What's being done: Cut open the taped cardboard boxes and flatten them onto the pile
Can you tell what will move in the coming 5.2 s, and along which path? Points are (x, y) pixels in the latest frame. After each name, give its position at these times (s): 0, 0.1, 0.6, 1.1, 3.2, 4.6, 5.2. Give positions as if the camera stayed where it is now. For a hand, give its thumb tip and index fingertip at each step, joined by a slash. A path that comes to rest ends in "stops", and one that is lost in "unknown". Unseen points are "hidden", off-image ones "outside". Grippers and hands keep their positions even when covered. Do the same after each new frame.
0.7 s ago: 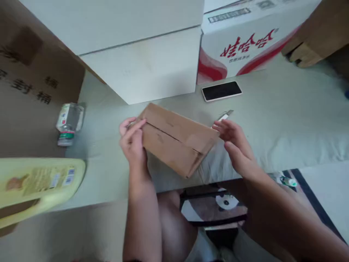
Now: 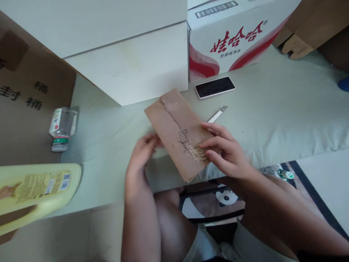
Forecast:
small brown cardboard box: (179, 135) (172, 144) (175, 150) (175, 150) (189, 121) (181, 144) (177, 126)
white utility knife: (216, 115) (216, 115) (213, 121) (251, 145) hidden hidden hidden
left hand: (161, 135)/(162, 137) (133, 130)/(131, 119) (140, 131)/(141, 128) (140, 129)/(141, 128) (154, 125)/(157, 126) unknown
right hand: (207, 152)/(201, 151) (201, 158)/(196, 158) (206, 135)/(208, 128) (284, 205)/(237, 137) (204, 146)/(209, 132) (234, 136)/(221, 135) (245, 142)/(247, 126)

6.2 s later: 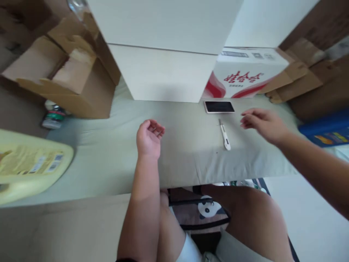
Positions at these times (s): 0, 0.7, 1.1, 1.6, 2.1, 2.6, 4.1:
small brown cardboard box: (68, 80) (49, 105) (172, 147) (207, 136) (205, 137) (207, 114) (204, 148)
left hand: (149, 121)/(153, 124) (74, 147)/(80, 149) (85, 131)/(107, 123) (150, 118)/(164, 117) (176, 125)/(175, 119) (164, 121)/(170, 135) (182, 126)/(177, 119)
right hand: (240, 113)/(242, 115) (89, 100)/(85, 110) (204, 164)/(211, 163) (234, 161)/(234, 162) (232, 158)/(224, 145) (220, 163)/(217, 138) (218, 136)/(212, 133)

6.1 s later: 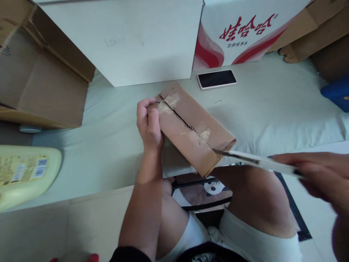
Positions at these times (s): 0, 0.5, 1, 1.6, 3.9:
small brown cardboard box: (190, 130) (194, 129) (198, 128) (194, 104) (318, 16)

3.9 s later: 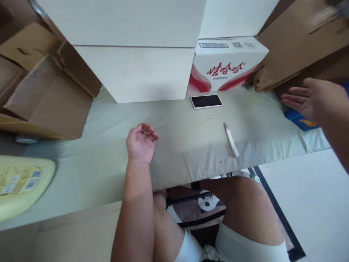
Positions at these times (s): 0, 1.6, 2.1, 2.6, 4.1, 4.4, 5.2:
small brown cardboard box: (44, 102) (185, 144) (174, 113) (188, 127) (175, 140) (171, 140) (171, 142)
white utility knife: (231, 140) (231, 140) (231, 140) (231, 140) (243, 184) (220, 190) (221, 194)
left hand: (141, 126)/(145, 127) (154, 123)/(151, 124) (129, 121)/(136, 120) (163, 142)/(159, 135) (150, 120)/(148, 114) (150, 124)/(145, 115) (184, 156)/(172, 133)
right hand: (296, 79)/(297, 88) (212, 148)/(207, 139) (214, 146)/(203, 126) (205, 150)/(199, 141) (215, 167)/(220, 158) (194, 171)/(196, 167) (197, 173)/(195, 175)

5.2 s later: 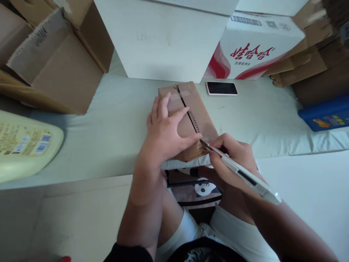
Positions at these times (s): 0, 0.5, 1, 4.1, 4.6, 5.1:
small brown cardboard box: (188, 120) (188, 119) (187, 113) (204, 140) (192, 118) (196, 108)
white utility knife: (243, 172) (244, 179) (285, 173) hidden hidden (254, 134)
left hand: (199, 137)/(189, 112) (197, 142)/(187, 112) (188, 123)/(179, 101) unknown
right hand: (214, 153)/(213, 154) (215, 154)/(215, 159) (249, 152)/(251, 151) (256, 120)/(242, 123) (234, 125)/(229, 126) (230, 118)/(224, 119)

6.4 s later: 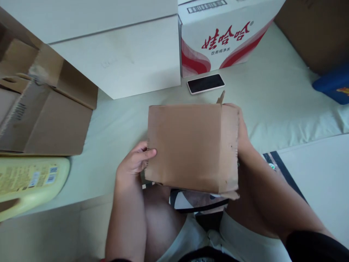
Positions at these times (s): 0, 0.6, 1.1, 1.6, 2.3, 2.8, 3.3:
small brown cardboard box: (192, 148) (198, 159) (172, 150) (175, 132) (218, 84) (243, 55) hidden
open brown cardboard box: (44, 120) (44, 120) (44, 120) (44, 120) (44, 120) (44, 120) (33, 127)
left hand: (158, 153)/(159, 148) (151, 139)/(153, 132) (147, 127)/(152, 132) (131, 126)/(134, 124) (143, 125)/(150, 127) (105, 130)/(112, 130) (32, 181)/(22, 189)

